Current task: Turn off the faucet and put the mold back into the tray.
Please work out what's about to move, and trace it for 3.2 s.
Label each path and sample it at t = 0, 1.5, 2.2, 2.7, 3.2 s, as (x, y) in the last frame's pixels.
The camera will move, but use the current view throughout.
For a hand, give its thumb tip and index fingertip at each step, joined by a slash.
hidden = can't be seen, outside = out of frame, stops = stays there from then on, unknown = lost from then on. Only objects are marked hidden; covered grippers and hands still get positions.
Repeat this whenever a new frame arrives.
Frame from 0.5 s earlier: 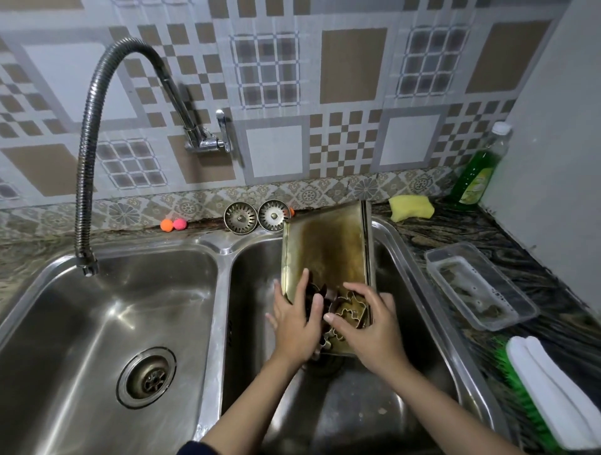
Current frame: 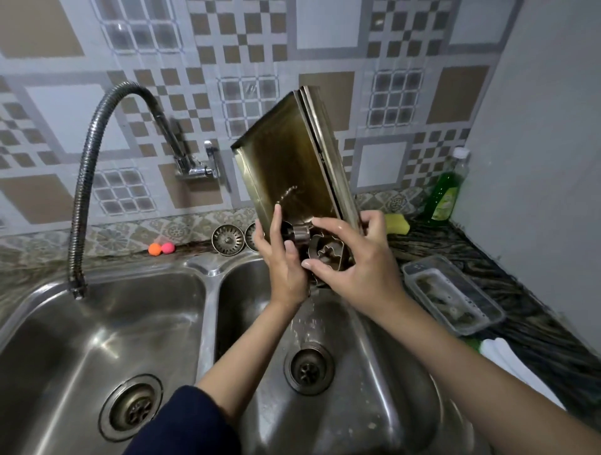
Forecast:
stacked metal baking trays with cookie molds: (299, 186) outside outside outside outside
left hand: (287, 235)/(280, 206) outside/(53, 438) outside outside outside
right hand: (307, 264)/(318, 218) outside/(143, 403) outside outside outside

